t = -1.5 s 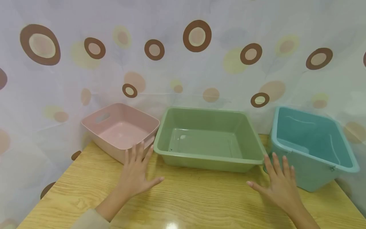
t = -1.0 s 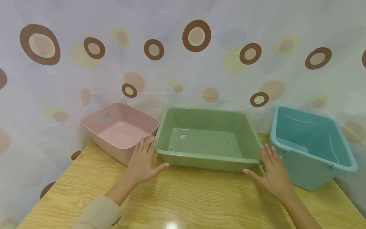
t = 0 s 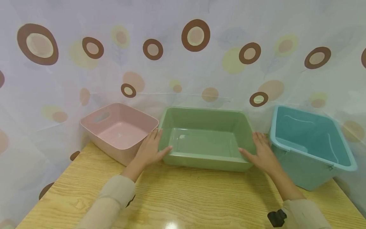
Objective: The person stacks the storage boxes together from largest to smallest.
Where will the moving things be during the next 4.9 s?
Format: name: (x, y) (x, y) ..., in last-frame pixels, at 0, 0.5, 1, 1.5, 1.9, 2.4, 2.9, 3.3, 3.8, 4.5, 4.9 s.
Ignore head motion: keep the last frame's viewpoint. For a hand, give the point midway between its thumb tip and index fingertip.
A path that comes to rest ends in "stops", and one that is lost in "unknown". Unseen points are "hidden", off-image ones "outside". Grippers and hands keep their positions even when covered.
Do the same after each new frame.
green plastic tub: (206, 139) (206, 139) (206, 139) (206, 140) (206, 142) (207, 144) (206, 144) (207, 144) (207, 144) (207, 148) (207, 149)

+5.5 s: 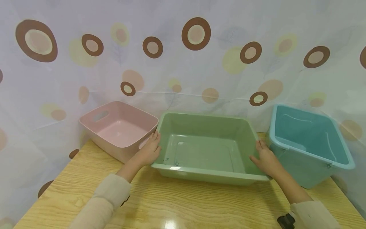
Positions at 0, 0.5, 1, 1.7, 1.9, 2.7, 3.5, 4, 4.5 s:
green plastic tub: (207, 149) (207, 151) (208, 153) (207, 156) (207, 157) (208, 159) (208, 160) (209, 163) (209, 164)
left hand: (166, 138) (164, 140) (163, 143) (162, 145) (161, 146) (161, 148) (160, 151) stops
right hand: (255, 147) (256, 150) (258, 152) (262, 154) (262, 155) (263, 158) (264, 159) (265, 162) (265, 163)

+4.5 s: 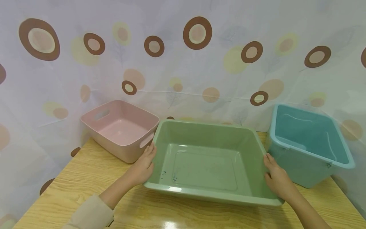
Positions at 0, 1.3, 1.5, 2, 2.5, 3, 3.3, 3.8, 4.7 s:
left hand: (160, 152) (127, 138) (118, 135) (107, 128) (105, 127) (106, 128) (107, 128) (108, 130) (108, 133)
right hand: (266, 162) (232, 152) (225, 150) (202, 138) (179, 129) (163, 127) (157, 130) (150, 135) (152, 138)

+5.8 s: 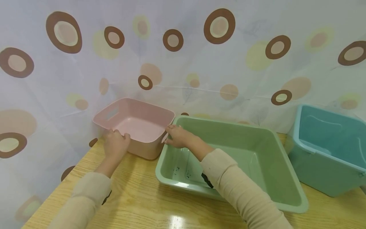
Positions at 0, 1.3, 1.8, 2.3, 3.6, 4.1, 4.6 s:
pink bin with handle slots: (134, 127) (135, 129) (134, 129) (134, 129) (133, 126) (132, 118) (133, 109)
left hand: (129, 135) (108, 121) (110, 125) (107, 125) (97, 124) (97, 119) (93, 108)

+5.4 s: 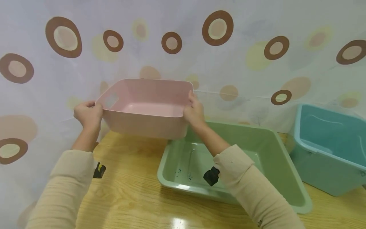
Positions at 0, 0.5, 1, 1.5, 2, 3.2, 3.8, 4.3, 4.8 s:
pink bin with handle slots: (148, 109) (166, 110) (177, 116) (179, 117) (179, 117) (194, 120) (206, 122) (218, 127) (227, 133)
left hand: (106, 105) (127, 105) (137, 104) (142, 104) (143, 105) (153, 104) (163, 104) (172, 107) (179, 111)
right hand: (193, 99) (210, 100) (223, 100) (226, 101) (224, 103) (242, 104) (254, 105) (266, 109) (279, 116)

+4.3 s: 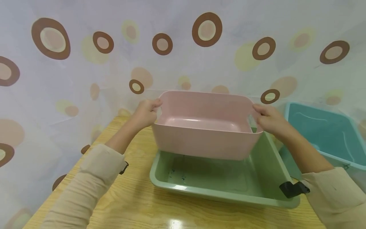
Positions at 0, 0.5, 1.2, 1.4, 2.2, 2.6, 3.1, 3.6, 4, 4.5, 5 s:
pink bin with handle slots: (206, 125) (215, 131) (219, 138) (221, 140) (222, 147) (222, 150) (221, 153) (221, 156) stops
left hand: (163, 106) (169, 110) (172, 117) (174, 120) (178, 131) (180, 139) (181, 136) (181, 139) (181, 141) stops
right hand: (252, 108) (264, 115) (270, 123) (272, 125) (270, 134) (269, 138) (269, 141) (267, 145) (267, 146) (265, 148) (265, 150)

